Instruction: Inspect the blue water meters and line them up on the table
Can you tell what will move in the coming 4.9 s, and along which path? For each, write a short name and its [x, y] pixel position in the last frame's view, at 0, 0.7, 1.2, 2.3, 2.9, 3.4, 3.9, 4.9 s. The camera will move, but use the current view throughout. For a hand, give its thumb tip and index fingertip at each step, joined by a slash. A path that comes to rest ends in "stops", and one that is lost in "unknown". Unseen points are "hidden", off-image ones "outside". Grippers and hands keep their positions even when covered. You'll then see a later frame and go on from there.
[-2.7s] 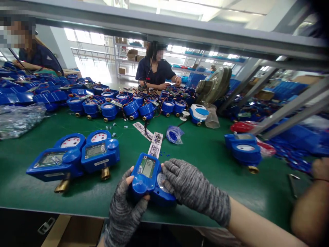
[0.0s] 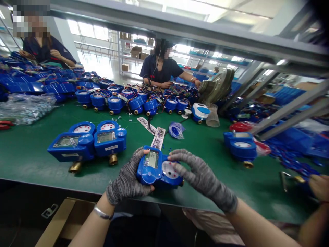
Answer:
blue water meter: [160, 169] [160, 168] [161, 169] [156, 162] [149, 156] [153, 160] stops
left hand: [152, 188]/[146, 151] [152, 187]/[146, 151] [155, 186]/[145, 154] [159, 182]/[141, 159] [145, 171]/[134, 154] [153, 176]/[144, 160] [155, 178]/[144, 161] [159, 179]/[145, 161]
right hand: [171, 166]/[166, 162] [161, 155]/[156, 156] [177, 144]/[175, 142] [178, 149]/[177, 149] [166, 188]/[164, 188] [162, 188]/[159, 186] [163, 192]/[157, 183] [160, 182]/[154, 192]

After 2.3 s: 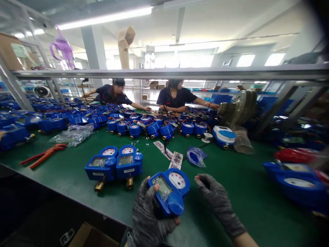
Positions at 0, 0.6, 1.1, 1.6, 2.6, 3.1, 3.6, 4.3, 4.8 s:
blue water meter: [169, 191] [164, 184] [167, 188] [168, 189] [169, 188] [169, 187] [174, 187] [170, 205] [175, 208]
left hand: [174, 217]/[155, 186] [159, 201]/[148, 179] [167, 208]/[157, 187] [169, 210]/[158, 189] [173, 213]/[158, 188] [171, 210]/[157, 184] [173, 201]/[168, 187] [163, 176]/[162, 170] [167, 179]/[164, 173]
right hand: [196, 179]/[195, 179] [182, 226]/[180, 225] [177, 225]/[174, 222] [178, 230]/[172, 218] [175, 217]/[170, 231] [199, 186]/[195, 181] [189, 170]/[187, 172] [197, 199]/[196, 198] [193, 195]/[190, 196]

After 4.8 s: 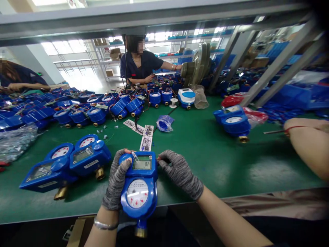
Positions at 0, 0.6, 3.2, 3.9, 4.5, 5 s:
blue water meter: [139, 184] [143, 184] [130, 148] stops
blue water meter: [233, 121] [233, 121] [233, 121] [219, 138] [173, 182] [173, 184]
left hand: [130, 159]/[129, 153] [131, 160]/[130, 154] [133, 167]/[122, 152] [138, 170]/[132, 156] [164, 204]/[151, 176] [162, 201]/[152, 177]
right hand: [160, 161]/[158, 163] [161, 168]/[156, 166] [186, 128]/[188, 122] [228, 131]/[220, 129] [157, 143]/[155, 141] [164, 145]/[164, 146]

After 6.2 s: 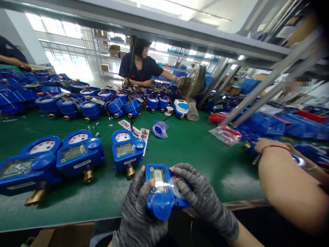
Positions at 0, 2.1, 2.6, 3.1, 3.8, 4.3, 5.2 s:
blue water meter: [167, 190] [169, 200] [169, 199] [169, 210] stops
left hand: [158, 202]/[151, 179] [158, 209]/[150, 188] [159, 210]/[151, 188] [154, 182]/[152, 173] [154, 175]/[152, 171] [162, 198]/[165, 196] [164, 201]/[167, 199]

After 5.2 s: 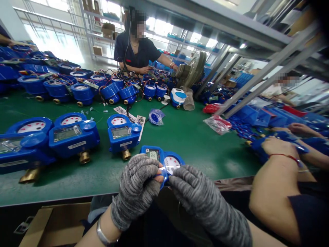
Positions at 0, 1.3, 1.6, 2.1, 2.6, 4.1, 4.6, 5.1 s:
blue water meter: [162, 164] [162, 164] [166, 171] [163, 171] [163, 160] [157, 160] [165, 158] [172, 158]
left hand: [158, 176]/[162, 173] [164, 176]/[165, 180] [161, 191]/[163, 167] [148, 178]/[152, 162] [170, 153]/[152, 134] [163, 151]/[153, 137] [159, 163]/[148, 148] [162, 178]/[162, 152]
right hand: [173, 181]/[167, 184] [166, 179]/[167, 181] [172, 174]/[174, 174] [173, 155]/[173, 155] [181, 161]/[179, 161] [179, 147]/[174, 151] unknown

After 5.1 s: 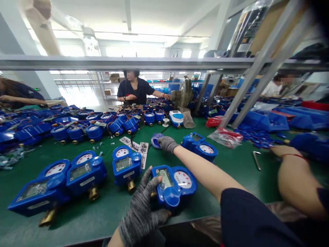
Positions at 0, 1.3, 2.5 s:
blue water meter: [173, 185] [160, 176] [171, 178]
left hand: [165, 210]/[159, 179] [160, 195]/[153, 179] [169, 195]/[169, 184]

